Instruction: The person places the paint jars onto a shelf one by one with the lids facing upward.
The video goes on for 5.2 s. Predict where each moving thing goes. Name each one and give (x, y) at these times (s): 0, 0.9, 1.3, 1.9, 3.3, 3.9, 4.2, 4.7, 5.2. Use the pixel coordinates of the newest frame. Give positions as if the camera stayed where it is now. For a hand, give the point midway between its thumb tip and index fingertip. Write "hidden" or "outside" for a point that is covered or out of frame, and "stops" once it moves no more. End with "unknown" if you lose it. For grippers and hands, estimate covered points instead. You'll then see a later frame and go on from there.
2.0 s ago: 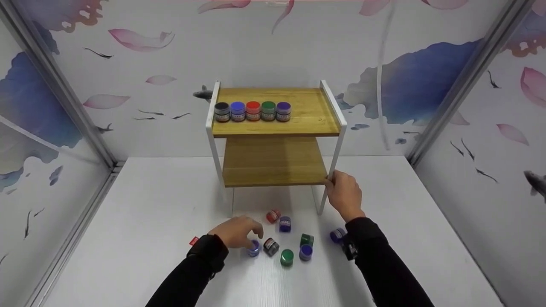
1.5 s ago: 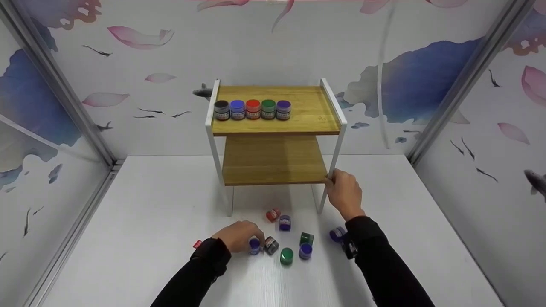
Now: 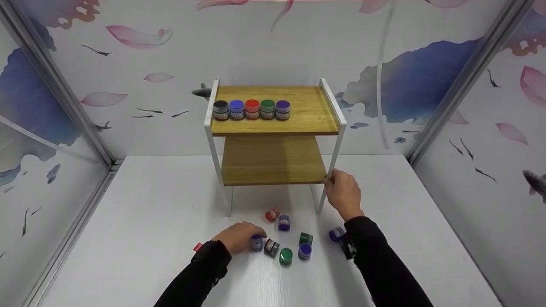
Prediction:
blue paint jar: (256, 242) (256, 235) (257, 232) (258, 227) (268, 203) (285, 184) (292, 170) (299, 140) (301, 117)
left hand: (264, 239) (265, 231) (265, 229) (269, 224) (276, 202) (292, 184) (298, 172) (308, 139) (307, 117)

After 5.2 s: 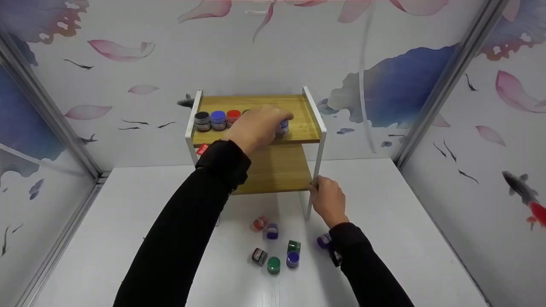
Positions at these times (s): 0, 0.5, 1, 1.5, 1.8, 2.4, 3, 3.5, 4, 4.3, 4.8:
left hand: (288, 126) (291, 120) (289, 121) (286, 122) (286, 127) (285, 152) (260, 188) (231, 205) (207, 200) (208, 194) (211, 189)
right hand: (314, 189) (314, 189) (314, 188) (314, 189) (314, 189) (314, 189) (314, 189) (314, 189) (317, 202) (296, 224) (266, 248)

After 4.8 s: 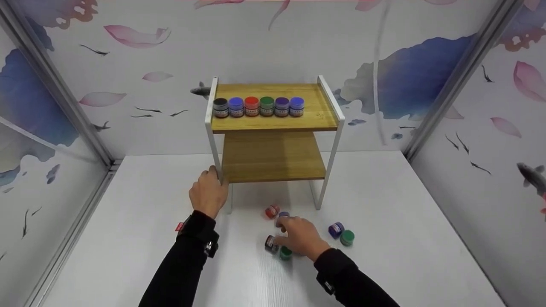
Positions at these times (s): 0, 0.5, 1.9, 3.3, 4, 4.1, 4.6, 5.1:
black paint jar: (271, 244) (271, 243) (269, 237) (278, 227) (291, 204) (294, 200) (301, 186) (310, 163)
right hand: (279, 235) (276, 243) (269, 239) (280, 227) (293, 206) (294, 203) (302, 188) (310, 166)

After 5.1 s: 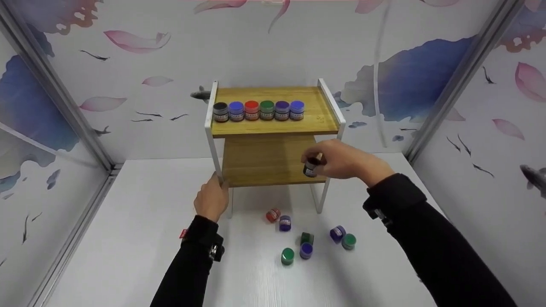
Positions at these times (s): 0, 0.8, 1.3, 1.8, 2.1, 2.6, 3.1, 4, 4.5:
black paint jar: (311, 167) (321, 123) (319, 113) (313, 112) stops
right hand: (311, 170) (324, 123) (322, 112) (316, 110) (316, 109) (314, 108) (321, 106) (318, 160) (301, 193)

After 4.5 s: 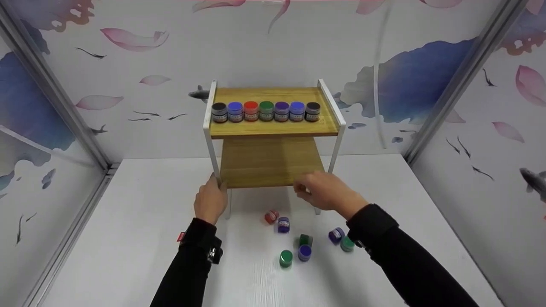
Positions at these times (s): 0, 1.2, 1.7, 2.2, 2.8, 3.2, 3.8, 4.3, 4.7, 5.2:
red paint jar: (271, 217) (271, 217) (269, 219) (267, 227) (267, 225) (268, 223) (266, 222) (267, 218) (269, 212) (267, 200)
right hand: (300, 195) (282, 217) (273, 220) (274, 225) (270, 228) (268, 224) (265, 224) (267, 219) (269, 212) (268, 201)

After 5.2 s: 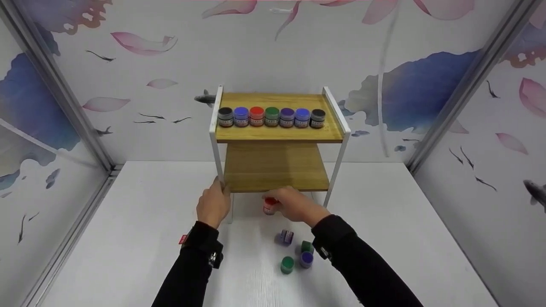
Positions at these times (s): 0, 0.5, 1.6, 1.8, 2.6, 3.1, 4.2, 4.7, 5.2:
red paint jar: (270, 206) (258, 192) (236, 175) stops
right hand: (270, 206) (260, 193) (236, 175) (236, 175) (237, 171) (255, 173) (277, 226) (285, 234) (286, 237)

